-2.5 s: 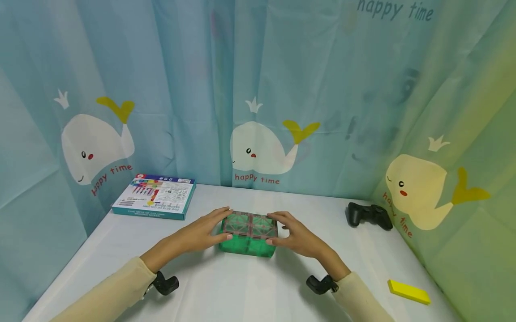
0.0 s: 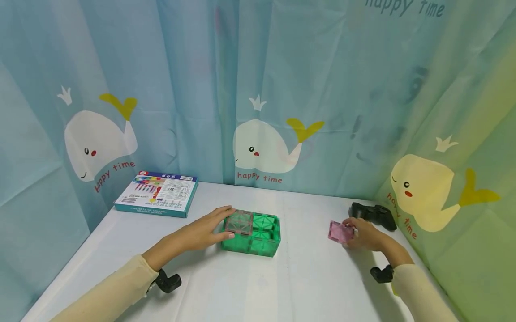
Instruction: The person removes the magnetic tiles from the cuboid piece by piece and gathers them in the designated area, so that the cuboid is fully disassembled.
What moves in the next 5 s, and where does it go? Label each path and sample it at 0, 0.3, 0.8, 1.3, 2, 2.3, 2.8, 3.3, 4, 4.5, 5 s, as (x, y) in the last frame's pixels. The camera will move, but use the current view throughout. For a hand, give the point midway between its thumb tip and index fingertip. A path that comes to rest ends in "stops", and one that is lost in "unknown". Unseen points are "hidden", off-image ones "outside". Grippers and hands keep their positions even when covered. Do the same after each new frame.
green square magnetic tile: (277, 234) (277, 234) (277, 234) (277, 234) (278, 234) (283, 236) (305, 222) (316, 221) (312, 228) stops
right hand: (354, 235) (355, 235) (346, 228) (297, 220) (286, 227) (294, 230) (318, 217) (332, 216) (326, 225) (317, 219) (282, 237)

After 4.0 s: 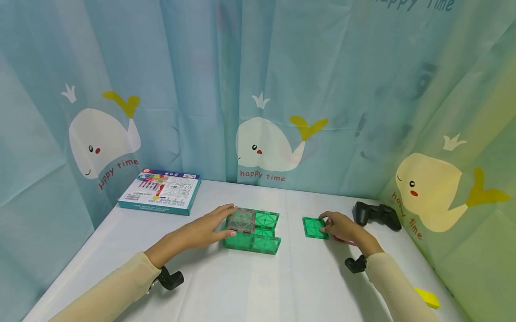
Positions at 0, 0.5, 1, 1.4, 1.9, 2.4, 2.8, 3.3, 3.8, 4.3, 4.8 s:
green square magnetic tile: (265, 244) (265, 244) (265, 244) (265, 244) (265, 246) (276, 235) (304, 213) (292, 221) (289, 224) stops
right hand: (330, 224) (321, 219) (285, 236) (280, 244) (278, 247) (292, 231) (319, 207) (304, 212) (299, 217) (293, 203) (277, 218)

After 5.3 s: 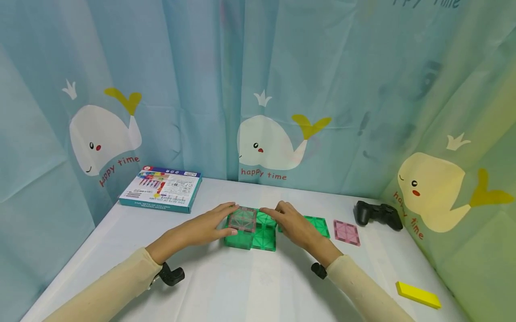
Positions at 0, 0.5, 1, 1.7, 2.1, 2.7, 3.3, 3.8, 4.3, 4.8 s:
green square magnetic tile: (267, 218) (272, 208) (295, 217) (299, 255) (296, 258) stops
green square magnetic tile: (264, 238) (264, 238) (264, 238) (264, 238) (264, 238) (264, 238) (263, 237) (266, 236) (284, 224) (323, 239)
right hand: (279, 215) (286, 205) (308, 212) (308, 244) (304, 246) (295, 236) (274, 237) (276, 230) (294, 217) (335, 228)

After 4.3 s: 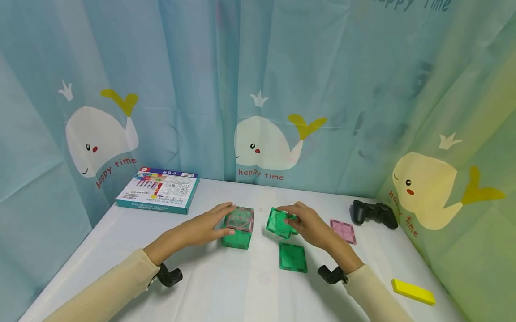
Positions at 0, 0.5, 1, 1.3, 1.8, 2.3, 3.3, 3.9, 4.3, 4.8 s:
green square magnetic tile: (281, 223) (319, 237) (327, 262) stops
pink square magnetic tile: (239, 219) (239, 219) (239, 219) (239, 219) (239, 219) (240, 219) (246, 221) (287, 218) (341, 238) (358, 266)
right hand: (291, 216) (332, 227) (336, 250) (332, 253) (317, 232) (263, 210) (259, 215) (303, 211) (357, 232) (373, 259)

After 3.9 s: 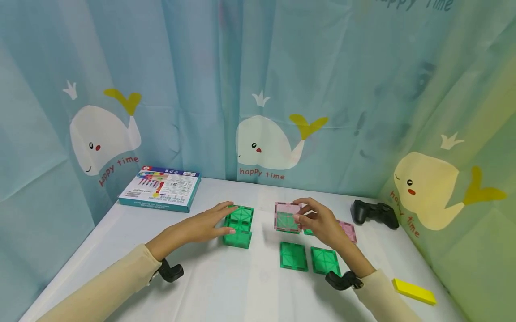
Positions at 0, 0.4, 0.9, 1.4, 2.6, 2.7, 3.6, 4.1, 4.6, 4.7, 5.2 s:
pink square magnetic tile: (288, 217) (342, 237) (359, 265) (360, 269) stops
green square magnetic tile: (237, 240) (237, 240) (237, 240) (237, 240) (236, 239) (236, 239) (248, 237) (293, 255) (298, 292) stops
right hand: (304, 210) (357, 231) (374, 259) (372, 264) (253, 237) (253, 237) (262, 235) (307, 248) (310, 278) (307, 279) (307, 285)

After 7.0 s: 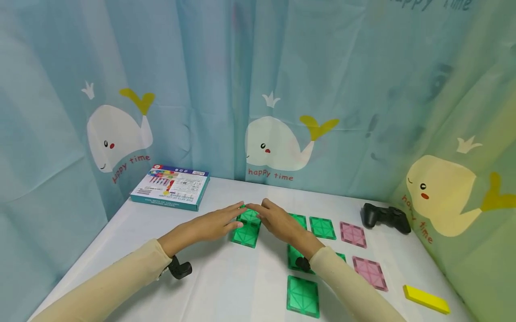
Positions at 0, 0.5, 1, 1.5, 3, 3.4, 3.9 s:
green square magnetic tile: (250, 216) (252, 216) (266, 207) (315, 233) (341, 308) stops
right hand: (262, 214) (264, 213) (279, 203) (329, 227) (343, 282) (301, 247) (260, 234)

